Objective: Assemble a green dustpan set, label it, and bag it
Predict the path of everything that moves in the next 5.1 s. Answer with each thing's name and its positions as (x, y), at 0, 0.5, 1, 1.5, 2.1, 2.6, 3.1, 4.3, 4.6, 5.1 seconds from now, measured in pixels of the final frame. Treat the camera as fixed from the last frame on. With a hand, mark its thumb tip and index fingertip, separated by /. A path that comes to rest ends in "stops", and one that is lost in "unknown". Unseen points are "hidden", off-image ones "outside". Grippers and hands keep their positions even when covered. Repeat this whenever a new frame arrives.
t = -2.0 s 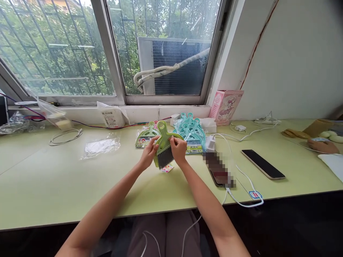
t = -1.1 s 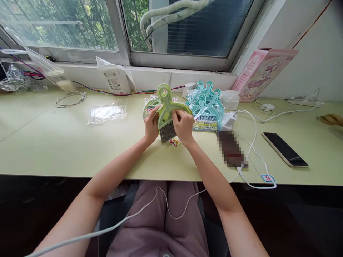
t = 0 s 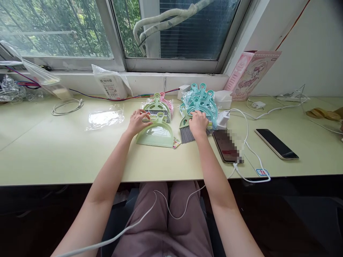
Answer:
green dustpan: (156, 133) (151, 115) (150, 119) (164, 128) (168, 129) (168, 130) (147, 109) (149, 109) (155, 109) (154, 109)
green hand brush: (187, 126) (187, 128) (162, 131) (165, 128) (168, 128) (168, 129) (149, 110) (151, 109) (155, 111) (154, 110)
colorful label card: (176, 143) (176, 143) hidden hidden hidden hidden (163, 127) (158, 125) (164, 114) (163, 115)
left hand: (152, 123)/(150, 120) (139, 108)/(135, 110) (151, 112)/(148, 111) (164, 119)/(163, 116) (165, 119)/(166, 116) (164, 121)/(167, 116) (140, 109)/(139, 110) (144, 113)/(140, 109) (152, 113)/(147, 109) (151, 113)/(144, 111)
right hand: (194, 118)/(190, 114) (192, 116)/(192, 116) (166, 115)/(166, 114) (173, 114)/(173, 112) (170, 116)/(173, 115) (171, 115)/(172, 115) (168, 131)/(166, 124) (165, 126)/(166, 126) (168, 120)/(170, 119) (164, 122)/(166, 123)

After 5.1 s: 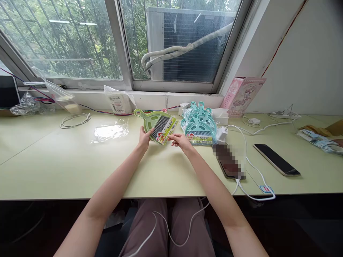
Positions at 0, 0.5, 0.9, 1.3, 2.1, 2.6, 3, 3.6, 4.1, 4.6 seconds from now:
green dustpan: (158, 124) (163, 125) (164, 126) (165, 126) (167, 127) (168, 128) (168, 128) (176, 125) (177, 125) (170, 131)
green hand brush: (158, 125) (163, 125) (165, 126) (165, 126) (167, 127) (168, 128) (168, 128) (176, 125) (177, 125) (170, 131)
colorful label card: (167, 130) (170, 131) (171, 132) (172, 133) (173, 133) (173, 135) (174, 134) (180, 130) (181, 130) (176, 134)
clear plastic bag: (110, 132) (110, 132) (110, 132) (110, 132) (110, 132) (110, 132) (109, 132) (143, 118) (147, 123) (148, 125)
left hand: (155, 128)/(148, 126) (163, 132)/(155, 123) (166, 135)/(156, 124) (166, 135)/(157, 123) (166, 136)/(159, 126) (166, 133)/(161, 126) (129, 132)/(122, 129) (135, 122)/(135, 123) (140, 127)/(141, 120) (149, 132)/(150, 131)
right hand: (167, 136)/(169, 138) (171, 136)/(171, 139) (171, 137)/(172, 141) (173, 133)/(178, 134) (171, 134)/(172, 133) (172, 135)/(173, 134) (173, 135)/(174, 134) (180, 132)/(182, 131) (181, 132)/(184, 131) (176, 135)/(177, 133)

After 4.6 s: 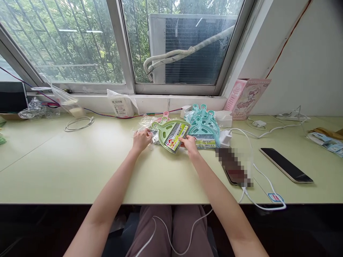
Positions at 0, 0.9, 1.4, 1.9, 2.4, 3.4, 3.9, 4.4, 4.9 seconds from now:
green dustpan: (171, 134) (170, 137) (168, 135) (170, 130) (166, 130) (152, 136) (141, 151) (146, 145) (176, 126)
green hand brush: (172, 134) (171, 137) (168, 135) (170, 130) (167, 130) (154, 137) (142, 151) (147, 145) (176, 126)
colorful label card: (178, 138) (177, 140) (174, 138) (175, 136) (172, 136) (162, 143) (153, 152) (156, 148) (180, 132)
clear plastic bag: (150, 128) (146, 126) (155, 122) (149, 118) (153, 123) (149, 128) (147, 134) (146, 138) (174, 125)
left hand: (150, 135)/(151, 134) (143, 131)/(144, 132) (157, 133)/(158, 134) (126, 124)/(134, 119) (152, 127)/(165, 127) (153, 133)/(162, 134) unknown
right hand: (178, 138)/(179, 136) (179, 140)/(180, 138) (175, 140)/(175, 137) (175, 136)/(177, 134) (171, 137)/(173, 136) (162, 143)/(162, 142) (154, 153)/(154, 151) (156, 148)/(157, 147) (178, 133)/(181, 135)

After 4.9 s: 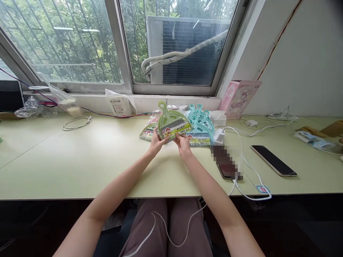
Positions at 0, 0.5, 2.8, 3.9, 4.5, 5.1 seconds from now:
green dustpan: (173, 124) (173, 124) (169, 123) (170, 126) (160, 123) (162, 128)
green hand brush: (173, 124) (173, 125) (169, 123) (170, 126) (160, 123) (162, 128)
colorful label card: (176, 131) (176, 133) (172, 130) (173, 132) (164, 129) (164, 134)
clear plastic bag: (170, 123) (172, 124) (168, 125) (169, 128) (160, 126) (162, 130)
left hand: (170, 137)/(162, 125) (172, 141)/(163, 126) (153, 125)/(161, 127) (169, 137)/(164, 131) (157, 133)/(155, 129) (155, 138)/(156, 136)
right hand: (175, 131)/(178, 133) (185, 130)/(180, 133) (174, 131)/(177, 133) (177, 132)/(178, 131) (182, 130)/(179, 127) (178, 129)/(178, 131)

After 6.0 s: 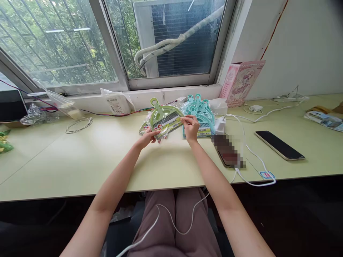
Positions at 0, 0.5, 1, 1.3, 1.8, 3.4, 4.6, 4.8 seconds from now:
green dustpan: (165, 120) (166, 121) (165, 122) (162, 121) (165, 121) (171, 115) (161, 123) (161, 123)
green hand brush: (165, 120) (166, 121) (165, 122) (162, 121) (165, 121) (171, 115) (161, 123) (161, 123)
colorful label card: (169, 126) (168, 128) (168, 128) (165, 128) (169, 128) (171, 123) (161, 130) (161, 130)
left hand: (162, 131)/(160, 132) (162, 133)/(160, 130) (160, 132)/(158, 130) (158, 131)/(157, 129) (161, 133)/(160, 131) (162, 128)/(166, 127) (147, 125)/(149, 128) (147, 124)/(149, 127)
right hand: (182, 118)/(180, 117) (179, 119)/(181, 112) (175, 123)/(180, 114) (174, 124)/(177, 124) (179, 120)/(180, 123) (179, 122)/(181, 122) (169, 128)/(171, 128) (168, 128)/(170, 127)

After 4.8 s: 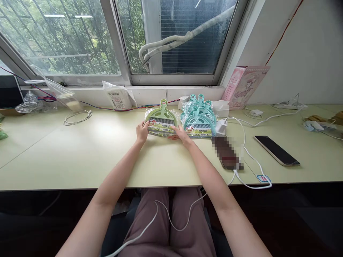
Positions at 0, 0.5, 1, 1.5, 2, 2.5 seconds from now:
green dustpan: (162, 121) (162, 121) (163, 122) (165, 124) (159, 125) (156, 117)
green hand brush: (162, 121) (162, 121) (163, 122) (165, 124) (159, 125) (156, 117)
colorful label card: (162, 128) (162, 129) (164, 131) (164, 132) (158, 132) (153, 124)
clear plastic bag: (162, 122) (162, 122) (164, 124) (165, 125) (159, 127) (156, 118)
left hand: (148, 121)/(150, 124) (161, 128)/(150, 118) (159, 130)/(155, 118) (157, 129)/(154, 118) (149, 123)/(141, 115) (169, 121)/(169, 114)
right hand: (169, 127)/(171, 125) (168, 130)/(172, 125) (170, 131)/(171, 128) (170, 133)/(171, 129) (171, 124)/(177, 118) (180, 126)/(176, 119)

